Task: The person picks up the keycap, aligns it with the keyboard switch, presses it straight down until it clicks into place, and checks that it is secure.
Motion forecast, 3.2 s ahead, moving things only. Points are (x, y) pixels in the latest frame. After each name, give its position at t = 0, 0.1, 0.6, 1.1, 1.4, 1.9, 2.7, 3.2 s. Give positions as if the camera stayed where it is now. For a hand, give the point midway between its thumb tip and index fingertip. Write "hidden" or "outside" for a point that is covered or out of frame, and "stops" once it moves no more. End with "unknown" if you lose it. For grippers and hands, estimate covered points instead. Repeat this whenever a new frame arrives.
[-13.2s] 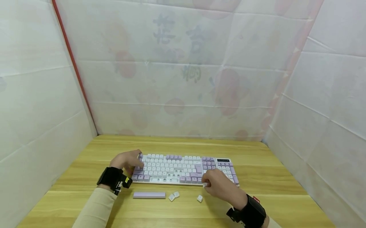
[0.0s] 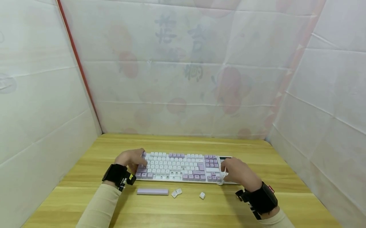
small white keycap: hidden hidden (240, 196) (240, 196) hidden hidden (225, 182) (219, 176)

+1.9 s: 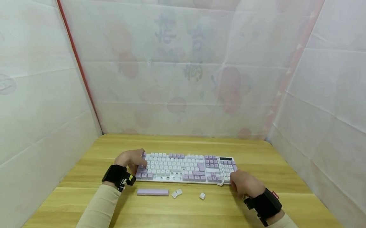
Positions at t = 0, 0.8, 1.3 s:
small white keycap: hidden (225, 183) (219, 177)
right hand: (244, 196) (236, 191) (218, 182)

